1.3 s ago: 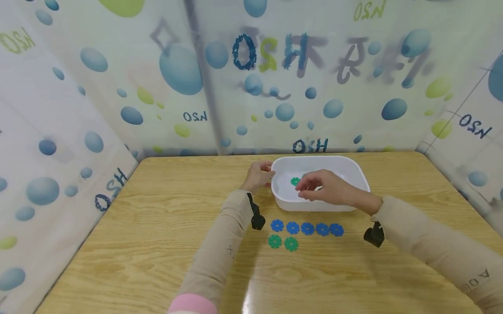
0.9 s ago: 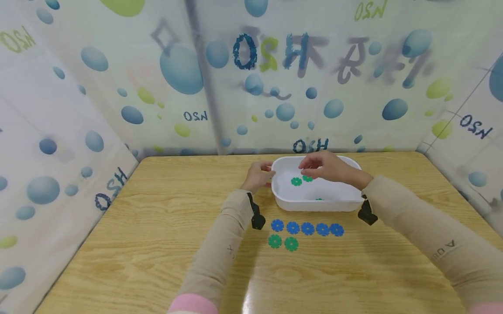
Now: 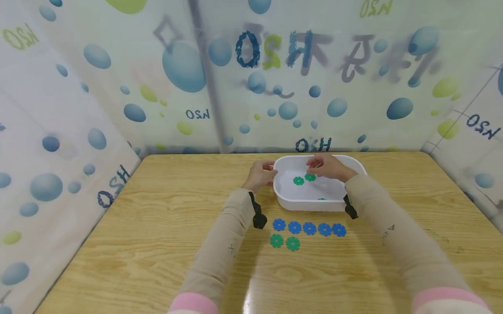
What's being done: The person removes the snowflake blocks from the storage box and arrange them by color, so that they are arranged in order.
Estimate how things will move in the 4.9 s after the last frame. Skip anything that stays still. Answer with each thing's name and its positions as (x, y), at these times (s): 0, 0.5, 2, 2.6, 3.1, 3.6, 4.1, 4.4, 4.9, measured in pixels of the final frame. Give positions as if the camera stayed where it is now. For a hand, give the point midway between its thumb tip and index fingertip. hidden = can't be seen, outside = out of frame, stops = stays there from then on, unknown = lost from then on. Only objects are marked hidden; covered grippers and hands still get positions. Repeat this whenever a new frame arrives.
green snowflake block: (310, 177) (309, 177) (308, 185) (311, 185) (312, 186) (311, 184) (311, 189) (311, 208) (313, 233)
right hand: (303, 169) (302, 173) (303, 185) (306, 185) (308, 183) (308, 180) (309, 186) (308, 204) (308, 229)

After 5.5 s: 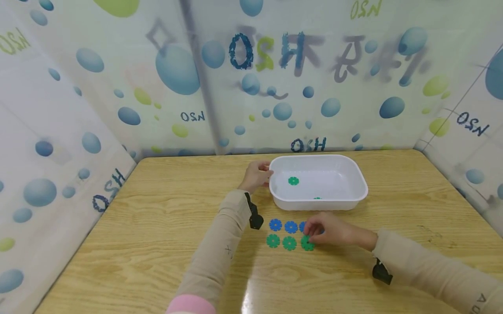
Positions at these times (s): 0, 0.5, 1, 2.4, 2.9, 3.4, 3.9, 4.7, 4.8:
right hand: (304, 238) (302, 240) (302, 240) (285, 172) (291, 166) (290, 174) (287, 178) (287, 184) (287, 185)

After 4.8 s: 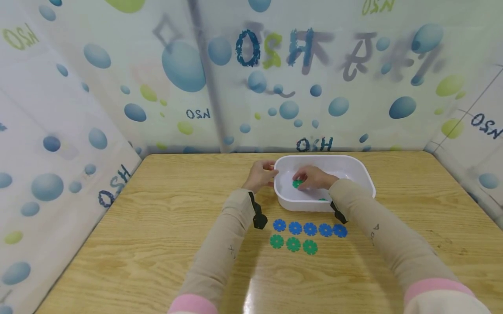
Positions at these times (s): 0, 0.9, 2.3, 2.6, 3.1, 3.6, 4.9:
green snowflake block: (298, 184) (299, 186) (314, 193) (320, 213) (325, 234) (327, 243) (327, 247)
right hand: (292, 185) (294, 186) (308, 191) (313, 210) (317, 229) (321, 240) (322, 229)

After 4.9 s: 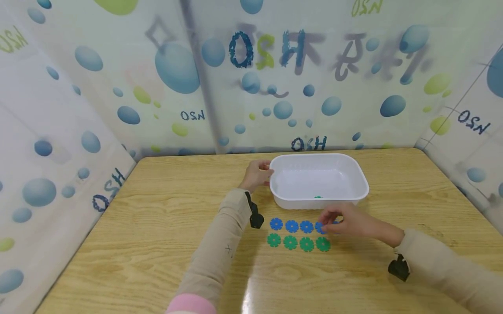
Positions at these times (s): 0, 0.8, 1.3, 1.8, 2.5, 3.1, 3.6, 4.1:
green snowflake block: (318, 197) (318, 197) (318, 197) (317, 197) (301, 196) (300, 195) (298, 194) (298, 191)
right hand: (317, 226) (319, 188) (325, 195) (319, 199) (298, 196) (296, 196) (295, 193) (294, 187)

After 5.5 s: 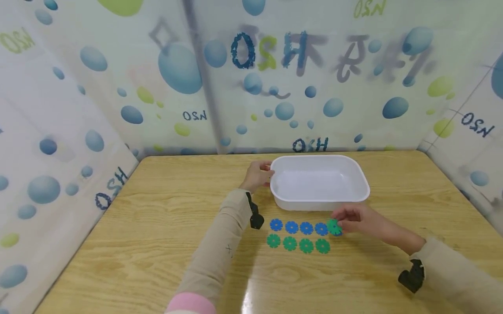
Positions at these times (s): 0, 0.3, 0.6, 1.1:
green snowflake block: (335, 227) (338, 233) (339, 239) (340, 241)
right hand: (332, 221) (334, 228) (336, 234) (337, 237)

